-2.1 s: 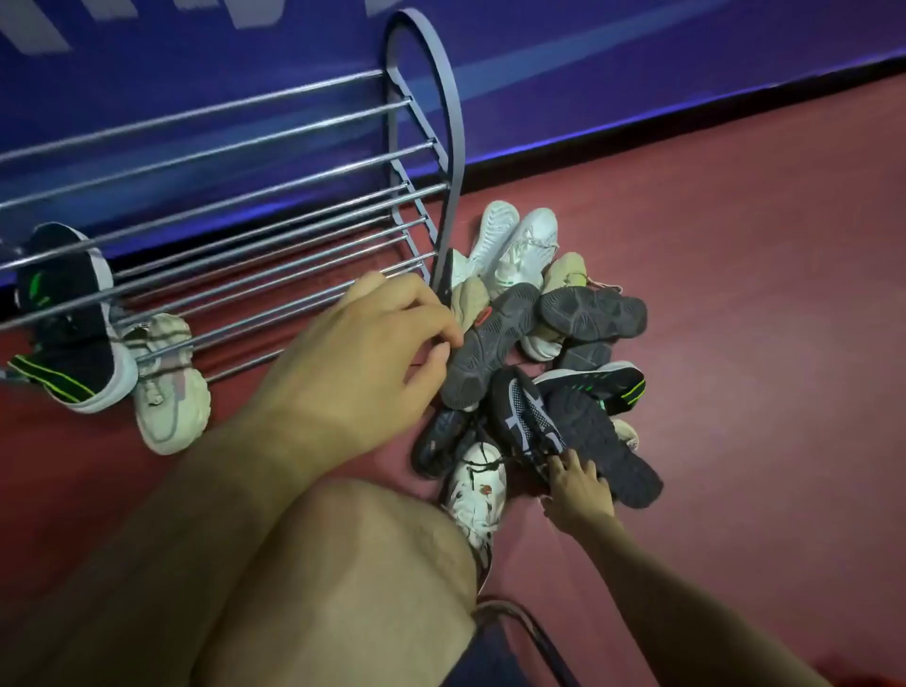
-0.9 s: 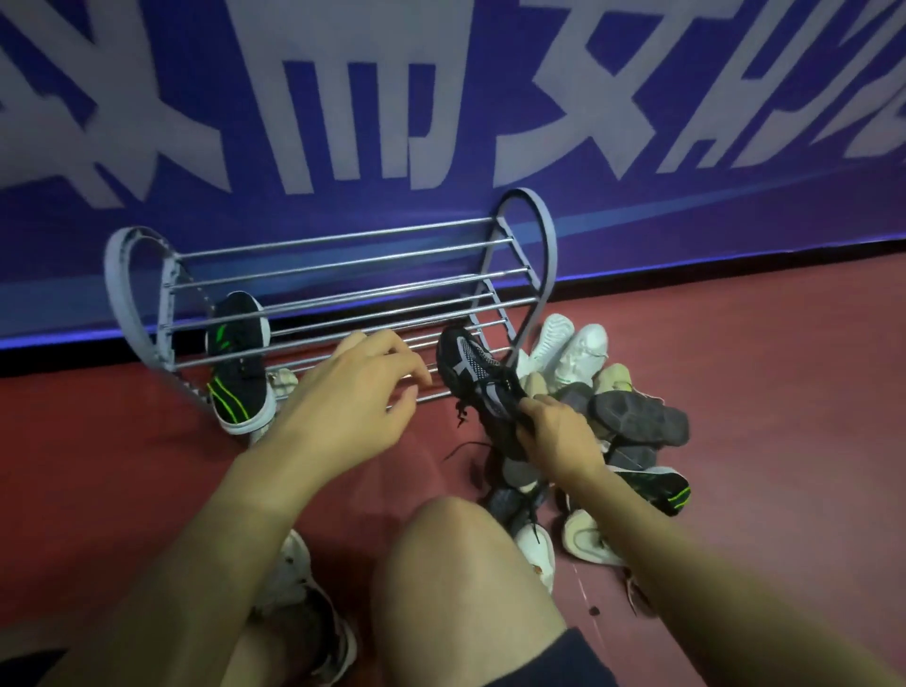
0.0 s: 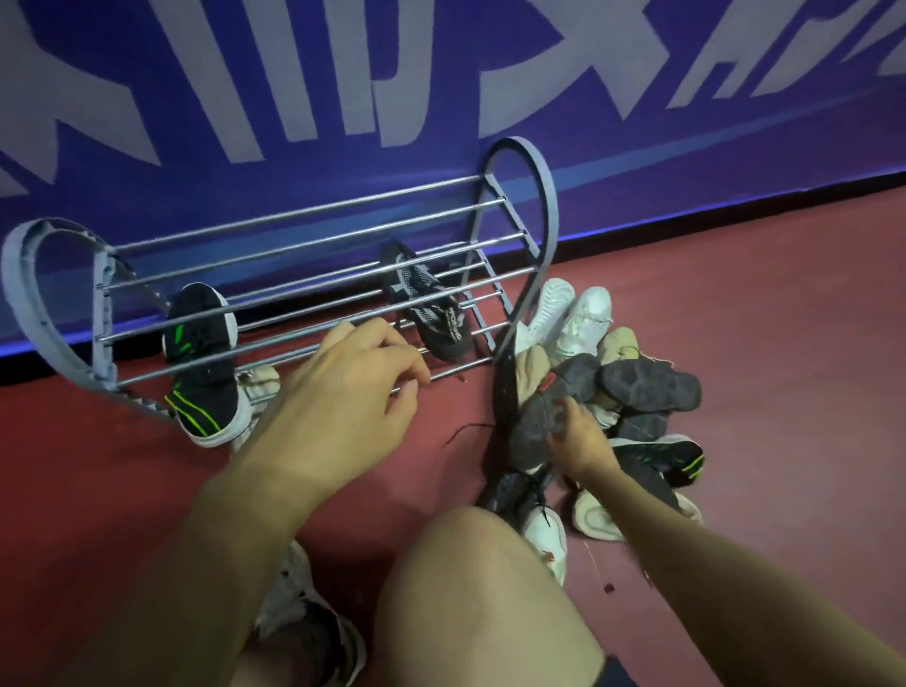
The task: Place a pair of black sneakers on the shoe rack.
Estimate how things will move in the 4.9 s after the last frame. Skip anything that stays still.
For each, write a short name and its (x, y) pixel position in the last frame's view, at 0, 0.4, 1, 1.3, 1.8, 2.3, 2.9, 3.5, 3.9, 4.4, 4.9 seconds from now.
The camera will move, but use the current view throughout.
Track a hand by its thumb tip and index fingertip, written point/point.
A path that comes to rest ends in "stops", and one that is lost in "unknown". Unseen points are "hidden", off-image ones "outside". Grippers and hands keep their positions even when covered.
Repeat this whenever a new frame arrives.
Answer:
black sneaker with red accents: (549, 408) (556, 410) (558, 421) (558, 439) (641, 410) (631, 433) (623, 439) (602, 462) (599, 463) (623, 457) (480, 392)
black sneaker with red heel tab: (648, 385) (648, 385) (648, 385) (648, 385) (648, 385) (648, 385) (668, 411) (607, 436) (604, 440) (620, 439) (477, 372)
left hand: (415, 379)/(431, 380) (541, 384)/(547, 388) (566, 359)/(570, 364) (575, 366)/(580, 371) (538, 382)/(541, 387) (560, 378)/(559, 385) (556, 385)/(557, 392) (526, 390)/(527, 397) (532, 396)/(527, 402) (534, 366)/(535, 373) (375, 315)/(379, 268)
right hand: (547, 436)/(557, 412) (579, 452)/(572, 404) (561, 426)/(544, 420) (583, 440)/(572, 425) (634, 407)/(625, 364) (633, 442)/(629, 418) (648, 418)/(649, 407) (634, 472)/(617, 404) (629, 481)/(626, 402) (638, 468)/(636, 400) (532, 321)/(468, 287)

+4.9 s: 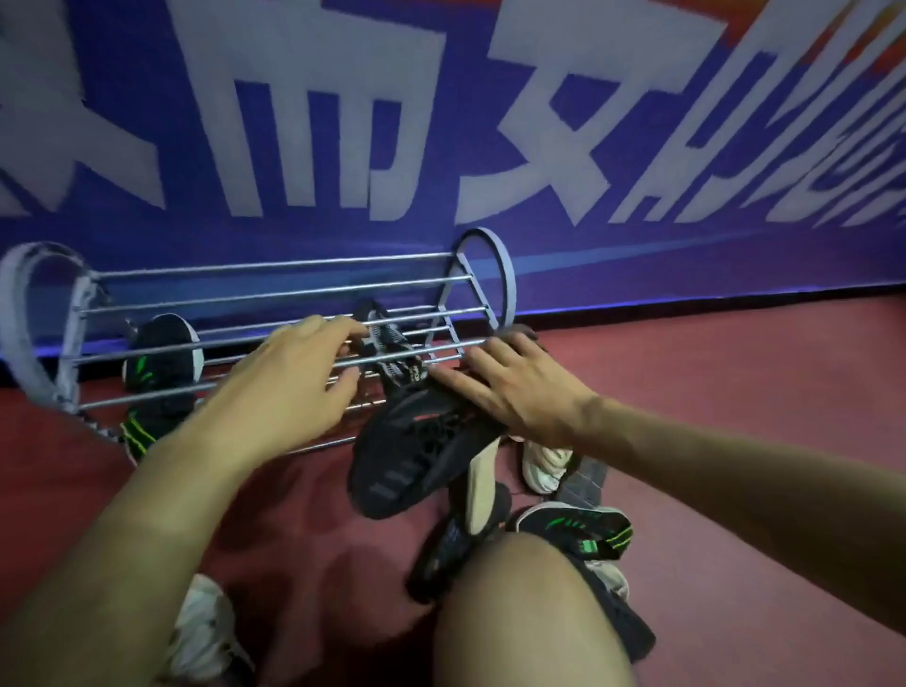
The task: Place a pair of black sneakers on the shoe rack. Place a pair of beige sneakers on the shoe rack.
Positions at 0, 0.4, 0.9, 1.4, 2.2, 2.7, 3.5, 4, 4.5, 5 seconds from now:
black sneaker with red accents: (439, 446) (348, 319) hidden hidden hidden hidden hidden hidden hidden hidden
black sneaker with red heel tab: (436, 428) (356, 301) (365, 287) (408, 302) stops
beige sneaker: (481, 484) (481, 484) (481, 484) (481, 484) (483, 462) (496, 470) (528, 488) (580, 392) (564, 426) (567, 430)
beige sneaker: (546, 463) (546, 463) (546, 463) (546, 463) (546, 463) (546, 463) (546, 463) (546, 463) (546, 463) (548, 440)
left hand: (357, 370)/(365, 330) (250, 353)/(264, 328) (294, 361)/(308, 356) (372, 391)/(379, 390) (457, 445)/(456, 440) (446, 443)/(444, 440) (487, 436)/(482, 438) (511, 425)/(508, 428) (520, 426)/(513, 433) (508, 431)/(505, 429)
right hand: (488, 388)/(437, 354) (384, 304)/(330, 251) (298, 370)/(299, 334) (396, 378)/(378, 338) (479, 483)/(468, 463) (495, 504)/(504, 487) (532, 510)/(556, 471) (594, 427)/(620, 403) (572, 410)/(579, 425) (535, 437)/(577, 435)

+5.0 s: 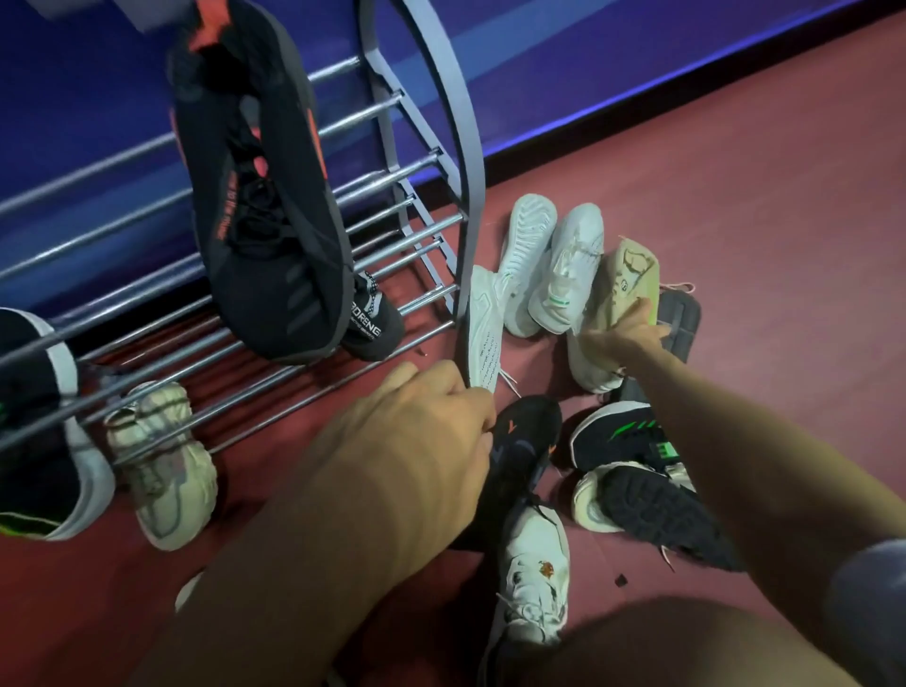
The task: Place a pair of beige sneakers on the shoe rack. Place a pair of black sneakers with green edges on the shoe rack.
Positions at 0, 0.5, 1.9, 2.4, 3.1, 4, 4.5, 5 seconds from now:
beige sneaker: (627, 300) (652, 294) outside outside stops
beige sneaker: (597, 333) (608, 327) (1, 431) (67, 408) stops
black sneaker with green stripes: (623, 436) (623, 436) hidden hidden (674, 455) (674, 445) (578, 506) (369, 640)
left hand: (497, 417)/(497, 399) (479, 412)/(482, 401) outside outside (486, 455)/(497, 432) (401, 497)/(409, 480) outside outside
right hand: (579, 326)/(642, 304) (608, 330)/(669, 297) outside (721, 391)/(670, 281) (636, 478)/(642, 449) (568, 482)/(602, 438) (634, 536)/(617, 486) (470, 656)/(422, 628)

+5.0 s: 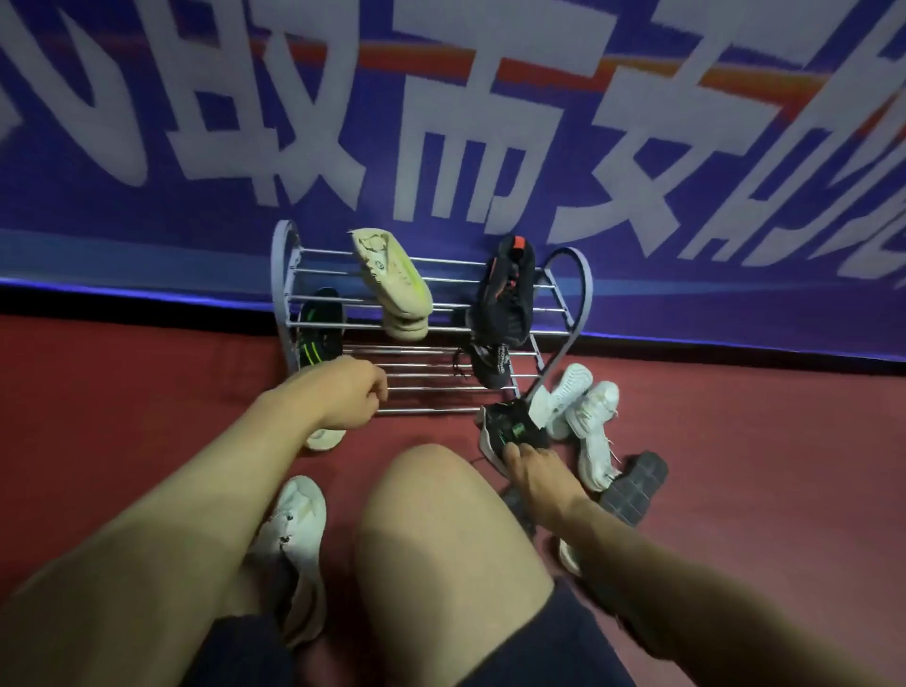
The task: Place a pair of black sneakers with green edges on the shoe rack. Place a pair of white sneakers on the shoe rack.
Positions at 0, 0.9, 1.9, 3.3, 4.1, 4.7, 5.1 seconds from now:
black sneaker with green stripes: (512, 436) (326, 329) stops
black sneaker with white mesh pattern: hidden hidden (628, 562) (539, 456) stops
white sneaker: (542, 407) (542, 407) (542, 407) (531, 400) (531, 404) (523, 369) (523, 369)
left hand: (369, 397)/(384, 404) (280, 401)/(285, 411) (468, 416)/(475, 400) (473, 405)/(486, 385) (478, 405)/(492, 389) (487, 407)/(498, 393) unknown
right hand: (529, 496)/(515, 468) (333, 372)/(324, 369) (575, 579)/(589, 548) (516, 463)/(519, 442) (498, 494)/(490, 489) (567, 411)/(575, 408) (564, 428)/(563, 425)

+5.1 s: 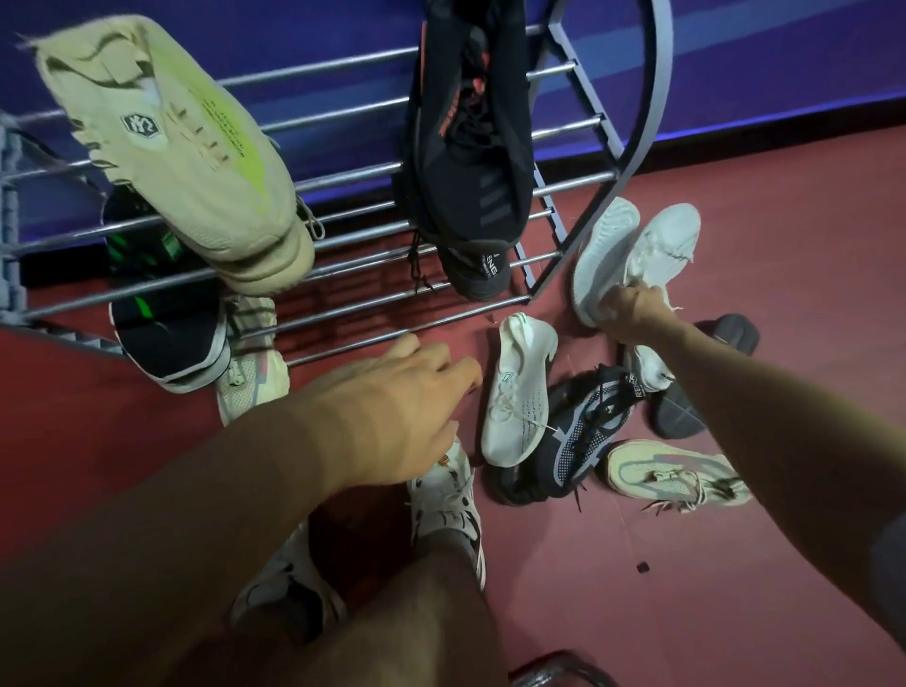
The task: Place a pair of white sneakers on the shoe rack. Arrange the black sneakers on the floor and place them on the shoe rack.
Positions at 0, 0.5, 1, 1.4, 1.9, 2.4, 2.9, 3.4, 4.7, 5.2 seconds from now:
white sneaker: (518, 390) (518, 390) (493, 403) (502, 392) (501, 402) (500, 379) (422, 412) (331, 280) (360, 305) (360, 305)
white sneaker: (657, 259) (550, 393) (490, 375) (482, 398) (531, 374) (505, 376) (442, 396) (363, 240) (349, 244) (349, 244)
right hand: (606, 324)/(603, 317) (494, 397)/(505, 339) (488, 410)/(525, 379) (470, 448)/(495, 400) (491, 382)/(553, 353) (480, 422)/(530, 356) (443, 456)/(473, 363) (324, 300)/(359, 226) (718, 500)/(711, 478) (644, 423)/(687, 423)

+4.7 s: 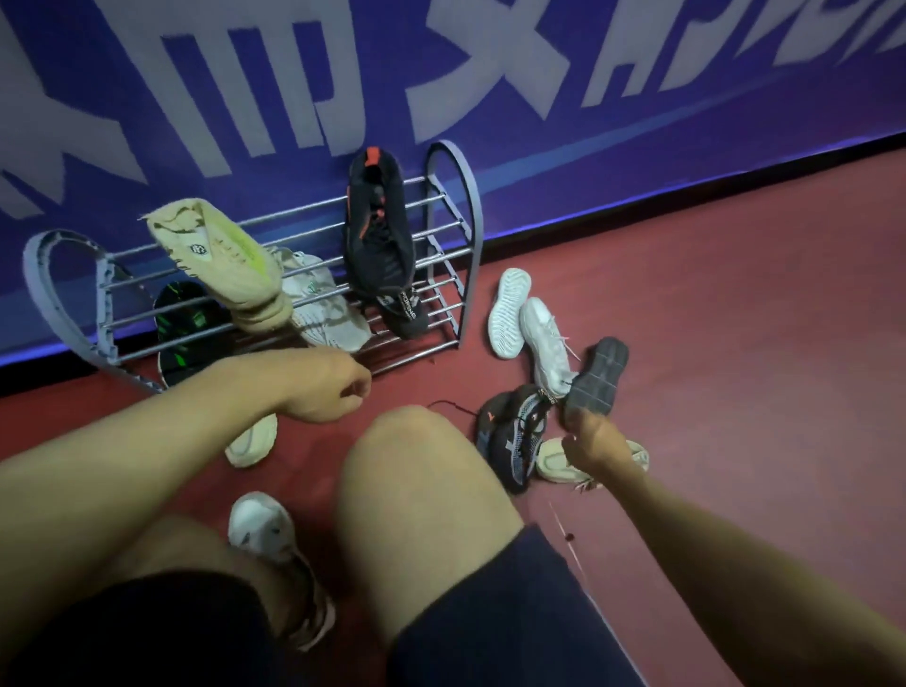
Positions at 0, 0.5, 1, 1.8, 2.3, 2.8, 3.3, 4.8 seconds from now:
black sneaker with white mesh pattern: (521, 436) (521, 436) (521, 436) (521, 436) (521, 436) (521, 436) (521, 436) (462, 436)
black sneaker with orange chevrons: (596, 382) (595, 382) (620, 377) (586, 387) (562, 394) (515, 385) (441, 400) (369, 448)
black sneaker with orange chevrons: (491, 429) (491, 429) (491, 429) (491, 429) (479, 450) (404, 410) (360, 420) (340, 427)
left hand: (360, 401)/(364, 402) (434, 421)/(446, 419) (440, 471)/(453, 462) (461, 448)/(461, 427) (467, 451)/(468, 451) (390, 428)/(385, 438) (336, 439)/(331, 453) (376, 489)/(342, 450)
right hand: (573, 442)/(572, 431) (549, 419)/(582, 415) (590, 409)/(602, 411) unknown

